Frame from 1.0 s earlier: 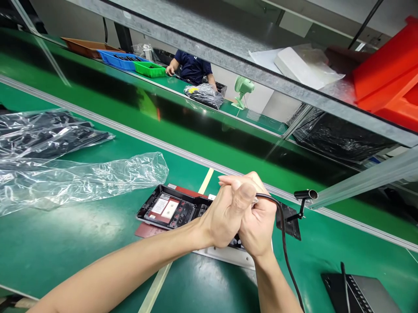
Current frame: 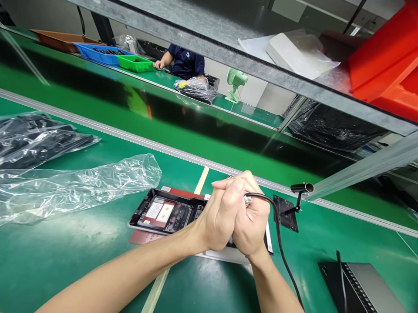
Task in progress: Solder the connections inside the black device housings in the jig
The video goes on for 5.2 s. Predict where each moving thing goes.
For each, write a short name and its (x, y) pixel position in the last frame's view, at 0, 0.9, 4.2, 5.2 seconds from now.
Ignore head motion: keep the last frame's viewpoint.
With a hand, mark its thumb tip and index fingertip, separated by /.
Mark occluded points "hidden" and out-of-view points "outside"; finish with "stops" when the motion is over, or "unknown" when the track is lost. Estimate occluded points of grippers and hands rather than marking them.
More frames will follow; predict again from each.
left hand: (242, 179)/(249, 208) (241, 183)/(248, 211) (242, 185)/(240, 207) (239, 189)/(244, 213)

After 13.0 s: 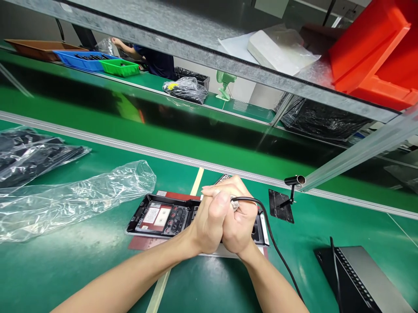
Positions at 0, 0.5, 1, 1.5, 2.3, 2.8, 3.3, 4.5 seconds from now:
yellow-handled soldering iron: (234, 207) (234, 205) (217, 214) (204, 217) stops
right hand: (216, 198)/(204, 195) (219, 191)/(203, 186) (224, 190)/(217, 207) (224, 185)/(220, 208) stops

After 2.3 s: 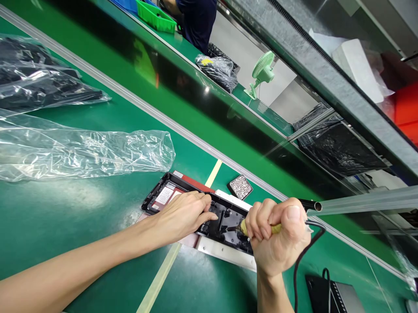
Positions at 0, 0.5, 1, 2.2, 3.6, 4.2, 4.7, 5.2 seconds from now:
yellow-handled soldering iron: (251, 228) (252, 229) (252, 229) (254, 228) (254, 228) (260, 229) (255, 228) (262, 217)
right hand: (290, 202)/(275, 226) (289, 202)/(277, 228) (289, 202)/(278, 228) (288, 202)/(278, 228) (288, 207)/(281, 231) (312, 208)/(298, 233) (303, 206)/(291, 230) (316, 207)/(301, 224)

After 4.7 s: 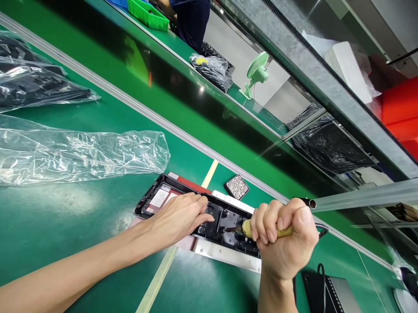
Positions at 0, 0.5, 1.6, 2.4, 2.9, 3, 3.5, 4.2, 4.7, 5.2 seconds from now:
yellow-handled soldering iron: (252, 229) (259, 217) (262, 209) (278, 202) (279, 203) (279, 203) (275, 210) (285, 203) (285, 200) (289, 203)
left hand: (212, 214)/(198, 217) (212, 214)/(198, 218) (210, 213)/(198, 216) (212, 215)/(197, 217) (212, 214)/(197, 218) (213, 213)/(197, 218) (263, 184)/(252, 193) (316, 186)/(298, 213) (312, 183)/(314, 207) (313, 186)/(304, 211)
right hand: (299, 205)/(287, 230) (312, 206)/(297, 223) (296, 186)/(280, 207) (280, 183)/(271, 205) (282, 182)/(272, 204) (283, 182)/(272, 205) (285, 182)/(266, 191) (273, 181)/(279, 156) (274, 180)/(275, 157) (272, 182)/(272, 160)

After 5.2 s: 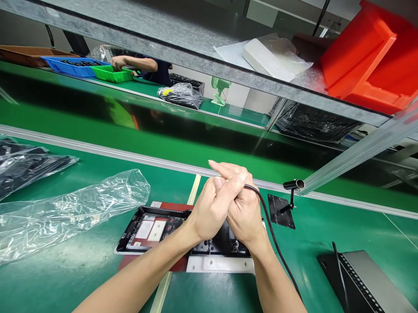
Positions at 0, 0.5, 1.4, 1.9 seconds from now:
left hand: (244, 174)/(250, 199) (243, 173)/(240, 199) (240, 173)/(249, 198) (234, 171)/(255, 193)
right hand: (216, 183)/(211, 164) (214, 185)/(208, 176) (214, 184)/(204, 176) (213, 183)/(204, 177)

